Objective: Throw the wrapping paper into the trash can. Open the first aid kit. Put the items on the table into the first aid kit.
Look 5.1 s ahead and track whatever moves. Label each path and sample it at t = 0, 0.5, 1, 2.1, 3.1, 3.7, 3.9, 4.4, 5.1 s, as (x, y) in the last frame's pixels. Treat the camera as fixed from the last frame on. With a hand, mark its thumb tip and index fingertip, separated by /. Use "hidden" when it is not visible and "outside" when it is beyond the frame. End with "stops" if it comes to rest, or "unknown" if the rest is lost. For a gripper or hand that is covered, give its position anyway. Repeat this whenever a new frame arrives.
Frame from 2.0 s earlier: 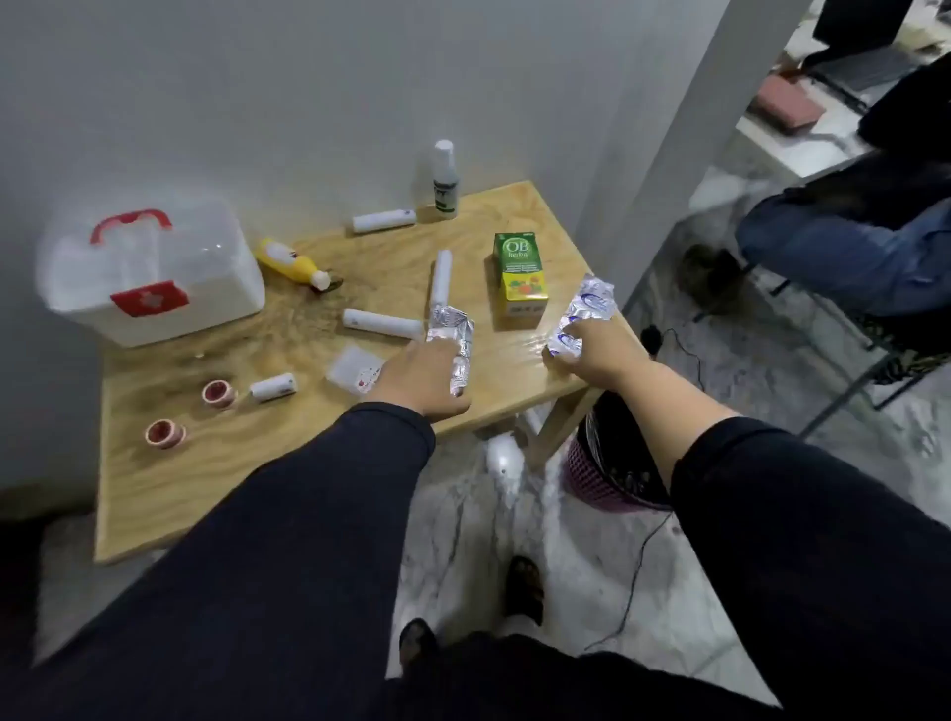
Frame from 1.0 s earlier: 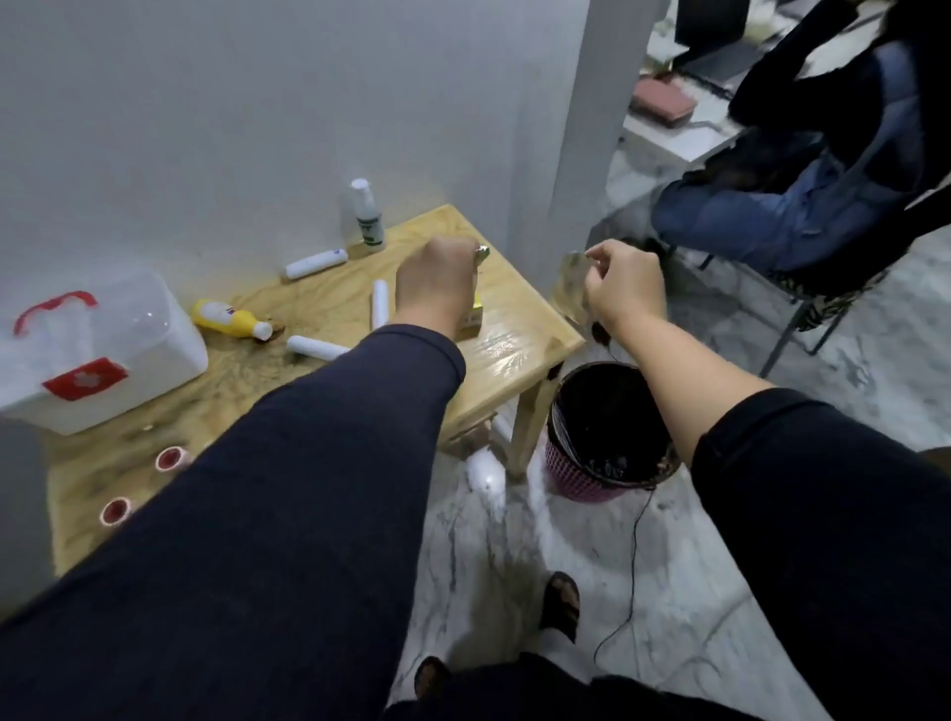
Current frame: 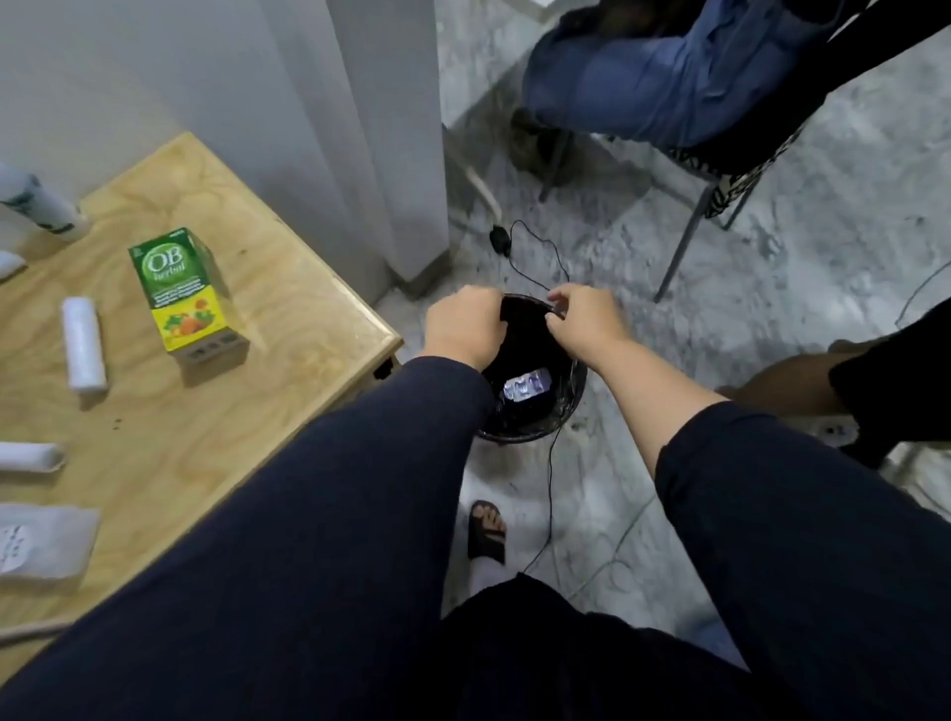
silver foil wrapper: (448, 381) (426, 487) hidden hidden hidden hidden hidden hidden hidden
left hand: (495, 316)/(494, 301) (333, 335)/(326, 288) outside outside outside outside outside outside outside
right hand: (549, 312)/(548, 294) (390, 316)/(397, 265) outside outside outside outside outside outside outside

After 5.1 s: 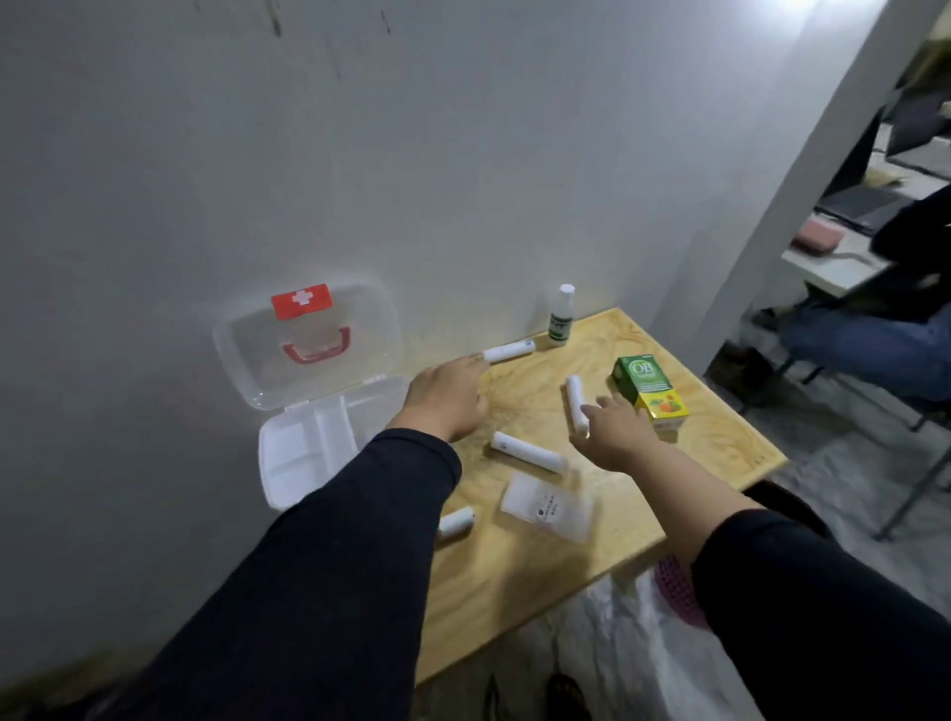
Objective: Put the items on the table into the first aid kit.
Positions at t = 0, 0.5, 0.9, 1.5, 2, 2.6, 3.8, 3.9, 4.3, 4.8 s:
green and yellow OB Herbal box: (649, 391) (649, 391) (646, 368) (482, 351) (380, 414) (363, 435) (369, 451) stops
translucent plastic packet with label: (548, 507) (548, 507) (548, 507) (548, 507) (548, 507) hidden (534, 501) (526, 487) (424, 411) (371, 423)
left hand: (479, 392)/(485, 368) (600, 399)/(594, 389) (598, 398)/(586, 388) (427, 407)/(402, 381) (365, 463)/(313, 438) (358, 464)/(308, 436) (356, 467)/(307, 445) (357, 467)/(308, 444) (359, 467)/(309, 439) (359, 463)/(309, 434)
right hand: (570, 431)/(583, 408) (642, 411)/(676, 393) (649, 398)/(671, 379) (502, 369)/(495, 320) (398, 402)/(391, 382) (363, 464)/(349, 417) (543, 532)/(551, 489) (536, 514)/(545, 467) (440, 425)/(440, 382) (385, 433)/(385, 398)

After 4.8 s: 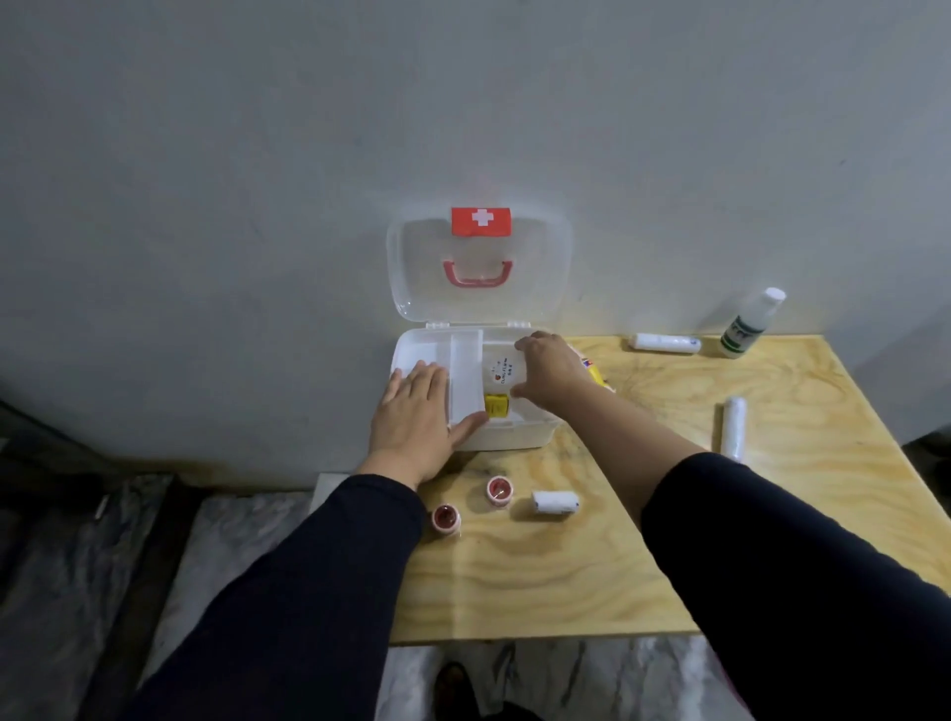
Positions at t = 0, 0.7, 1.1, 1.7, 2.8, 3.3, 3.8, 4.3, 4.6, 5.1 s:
yellow bottle with white cap: (596, 375) (586, 371) (581, 370) (610, 344) (529, 368) (533, 358) stops
white bottle with green label: (750, 323) (750, 323) (750, 323) (750, 323) (750, 323) (750, 323) (750, 323) (752, 319) (754, 297) (602, 312)
left hand: (483, 406)/(441, 358) (485, 408)/(442, 360) (485, 408)/(441, 359) (483, 408)/(443, 359) (484, 407)/(442, 360) (586, 317)/(565, 300) (706, 353)/(687, 343) (698, 357)/(676, 341) (693, 355)/(673, 337) (546, 362)/(523, 315)
right hand: (514, 385)/(524, 348) (548, 344)/(557, 316) (596, 397)/(613, 377) (626, 314)/(628, 301) (531, 348)/(537, 319) (656, 339)/(658, 326) (775, 321)/(796, 301) (766, 305)/(768, 301) (774, 279)/(773, 273) (609, 279)/(619, 278)

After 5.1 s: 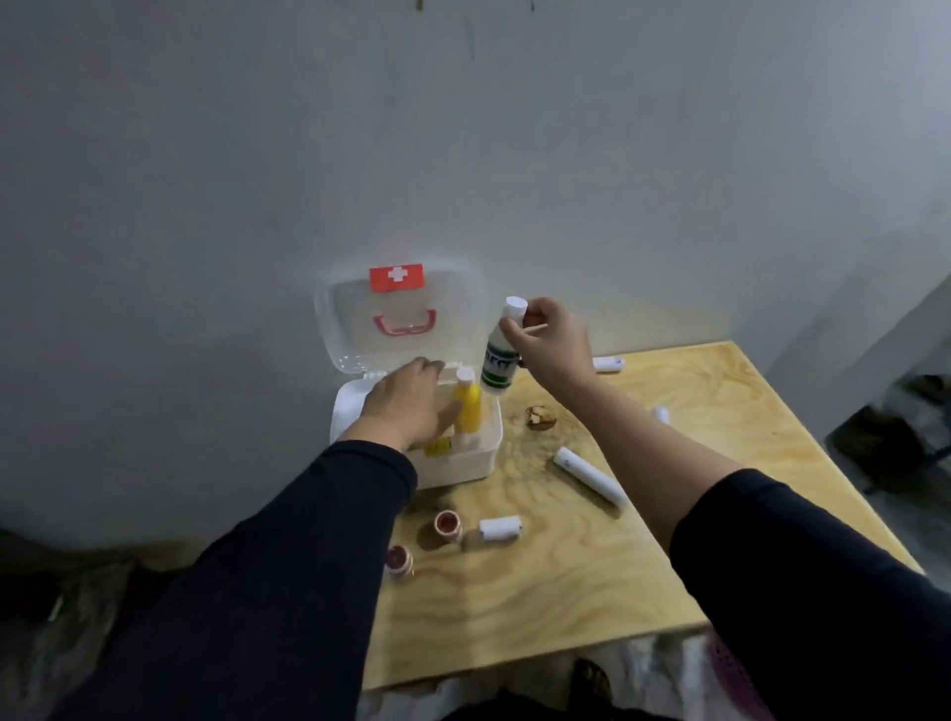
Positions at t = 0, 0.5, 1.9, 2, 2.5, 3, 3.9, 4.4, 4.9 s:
white bottle with green label: (504, 346) (464, 418) stops
long white bandage roll: (591, 477) hidden (653, 408) (654, 412) (591, 400) (427, 389) (428, 426) stops
long white bandage roll: (661, 416) (661, 416) (659, 424) (659, 424) (608, 393) (446, 382) (438, 414) (441, 422) (444, 431)
left hand: (462, 397)/(441, 358) (432, 449)/(392, 401) (427, 447)/(394, 400) (425, 447)/(394, 401) (428, 447)/(392, 398) (429, 449)/(371, 406) stops
right hand: (501, 318)/(514, 315) (466, 404)/(472, 392) (652, 412)/(657, 429) (660, 425)/(664, 433) (598, 400)/(593, 392) (430, 391)/(429, 376) (424, 414)/(423, 372) (425, 403)/(411, 375) (523, 421)/(513, 404)

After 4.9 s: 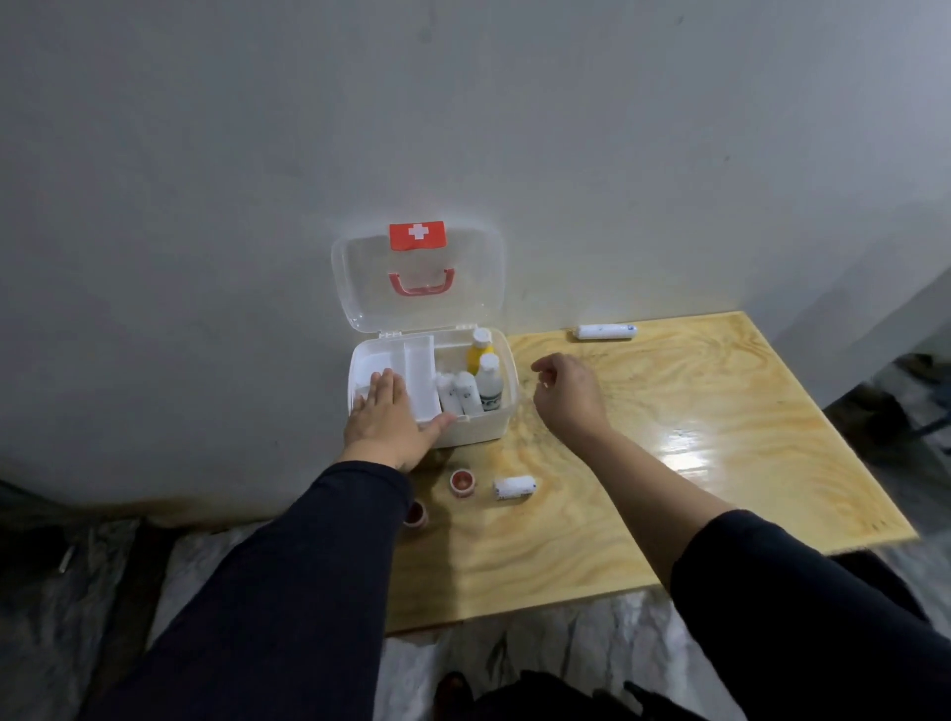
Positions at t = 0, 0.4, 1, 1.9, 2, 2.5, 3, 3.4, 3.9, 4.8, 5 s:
short white bandage roll: (514, 486) (513, 487) (586, 370) (603, 347) (611, 343) (548, 321) (393, 381) (380, 405) stops
white bandage roll with blue print: (605, 330) (605, 330) (605, 330) (597, 332) (605, 326) (538, 308) (411, 354) (396, 363) (399, 384) stops
left hand: (449, 411)/(393, 369) (447, 412)/(391, 369) (512, 318)/(497, 302) (570, 344)/(557, 327) (573, 345)/(560, 325) (480, 347)/(469, 315) (392, 416)/(358, 392) (388, 415)/(353, 375) stops
right hand: (547, 382)/(537, 366) (504, 498)/(508, 469) (576, 363)/(584, 370) (607, 347)/(601, 324) (604, 337)/(609, 328) (532, 325)/(537, 298) (383, 392)/(374, 360) (424, 363)/(405, 333) (404, 379)/(414, 359) (390, 533)/(392, 491) (398, 520)/(396, 493)

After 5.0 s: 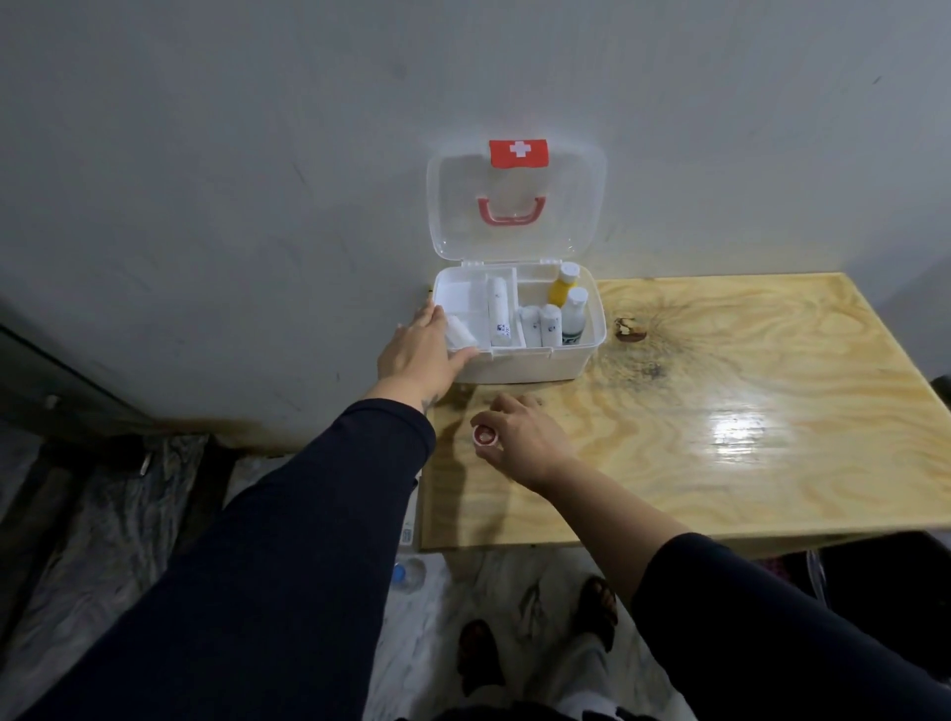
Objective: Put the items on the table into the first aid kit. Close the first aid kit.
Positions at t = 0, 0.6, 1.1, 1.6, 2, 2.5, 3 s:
first aid kit with clear lid and red latch: (517, 265) (517, 265) (517, 265) (517, 265) (521, 256) (527, 295) (520, 302)
red and white tape roll: (484, 436) (497, 304) (455, 288) (454, 290) (454, 290) hidden hidden
red and white tape roll: hidden (521, 309) (497, 292) (474, 275) (474, 275) hidden hidden
left hand: (474, 343)/(434, 301) (477, 343)/(436, 305) (473, 337)/(450, 303) (476, 338)/(437, 294) (483, 332)/(440, 286) (497, 279)/(473, 237) (507, 327)/(485, 257)
right hand: (474, 445)/(471, 421) (491, 317)/(487, 298) (466, 296)/(437, 283) (525, 186)/(503, 129) (537, 169)/(531, 151) (545, 319)/(536, 295) (549, 339)/(562, 282)

